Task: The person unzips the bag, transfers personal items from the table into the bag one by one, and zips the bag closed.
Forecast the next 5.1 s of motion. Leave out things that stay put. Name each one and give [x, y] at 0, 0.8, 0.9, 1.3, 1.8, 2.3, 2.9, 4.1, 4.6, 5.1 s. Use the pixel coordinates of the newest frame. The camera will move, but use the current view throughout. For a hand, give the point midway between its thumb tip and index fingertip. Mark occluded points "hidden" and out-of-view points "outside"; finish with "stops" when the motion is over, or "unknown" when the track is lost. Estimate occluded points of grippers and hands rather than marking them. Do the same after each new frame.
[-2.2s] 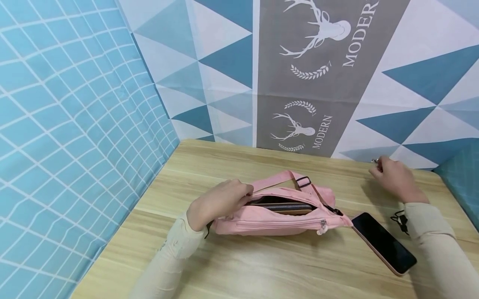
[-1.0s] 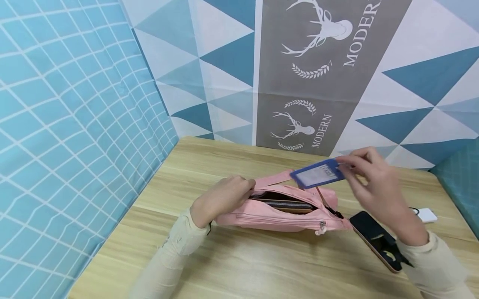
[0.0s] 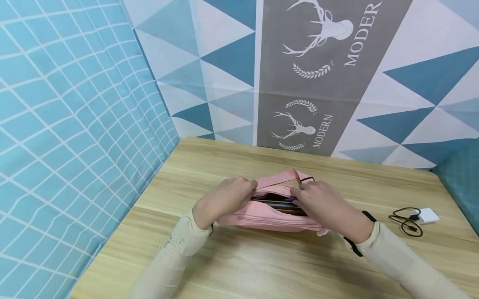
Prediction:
pink waist bag: [274, 214] [273, 215] [273, 215] [275, 214] [275, 214] [276, 213] [277, 214] [271, 214] [281, 206] [283, 207]
blue ID card holder: [289, 199] [270, 197] [273, 197] [273, 197] [273, 197] hidden hidden hidden hidden hidden
left hand: [248, 196] [248, 195] [248, 195] [248, 195] [251, 195] [254, 191] [255, 196] [229, 209] [231, 198] [236, 206]
right hand: [295, 200] [289, 205] [292, 205] [299, 205] [293, 213] [291, 216] [297, 220] [273, 224] [233, 206] [237, 198]

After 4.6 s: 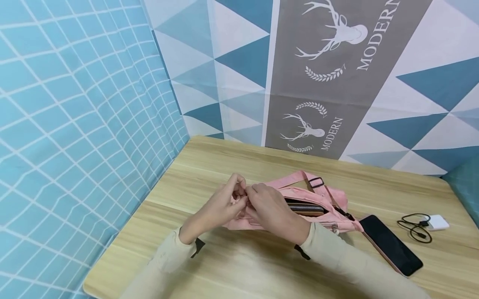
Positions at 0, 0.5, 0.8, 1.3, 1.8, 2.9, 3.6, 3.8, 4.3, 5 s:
pink waist bag: [290, 205] [293, 206] [294, 206] [285, 213] [287, 211] [293, 215] [296, 219] [296, 218] [294, 213] [292, 202]
left hand: [241, 195] [246, 204] [252, 209] [250, 204] [249, 206] [247, 203] [247, 204] [248, 200] [285, 232] [319, 224]
right hand: [243, 204] [248, 196] [254, 198] [280, 194] [302, 198] [347, 209] [340, 234] [339, 235] [331, 240] [330, 226]

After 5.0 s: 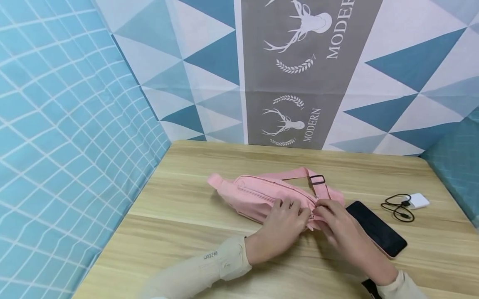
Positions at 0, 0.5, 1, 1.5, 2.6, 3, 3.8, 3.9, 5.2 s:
pink waist bag: [273, 199] [285, 202] [278, 204] [277, 203] [281, 203] [281, 201] [283, 198] [284, 198] [279, 194]
black phone in pink case: [376, 228] [376, 228] [376, 228] [376, 228] [376, 228] [376, 228] [376, 228] [376, 228] [366, 226]
left hand: [302, 219] [282, 207] [233, 193] [222, 204] [262, 194] [257, 187] [259, 191] [260, 191] [253, 211]
right hand: [311, 220] [317, 212] [322, 208] [318, 199] [283, 223] [291, 229] [307, 218] [316, 214] [369, 225]

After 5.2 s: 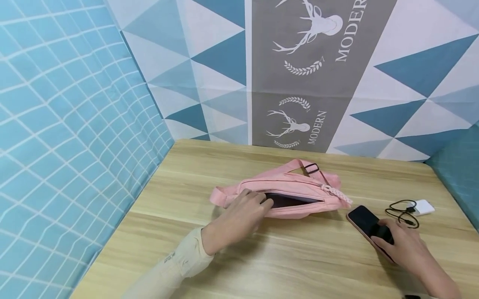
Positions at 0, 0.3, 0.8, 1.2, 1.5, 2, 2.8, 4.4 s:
black phone in pink case: [373, 231] [378, 242] [360, 255] [320, 231] [293, 197] [278, 194] [275, 201] hidden
right hand: [374, 230] [375, 233] [357, 252] [324, 234] [302, 200] [283, 194] [282, 211] [326, 208]

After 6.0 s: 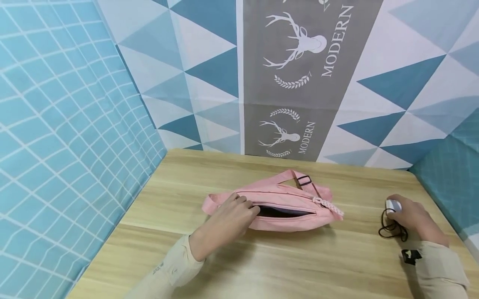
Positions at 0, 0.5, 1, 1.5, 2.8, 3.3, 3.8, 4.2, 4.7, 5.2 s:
white charger with black cable: [392, 211] [371, 187] [371, 171] [340, 175] [272, 213] [273, 214] [271, 214] [267, 214] hidden hidden
right hand: [389, 206] [374, 181] [375, 166] [348, 172] [266, 216] [276, 218] [279, 221] [270, 221] [277, 225] [278, 228]

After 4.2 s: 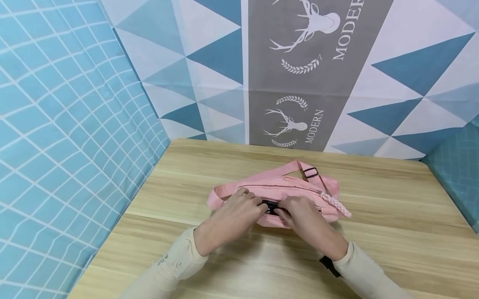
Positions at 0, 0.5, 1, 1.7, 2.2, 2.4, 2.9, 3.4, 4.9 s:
left hand: [252, 212] [250, 211] [251, 211] [242, 200] [235, 202] [237, 199] [235, 201] [232, 202] unknown
right hand: [276, 215] [283, 219] [284, 222] [242, 220] [246, 210] [253, 213] [275, 214] [303, 214] unknown

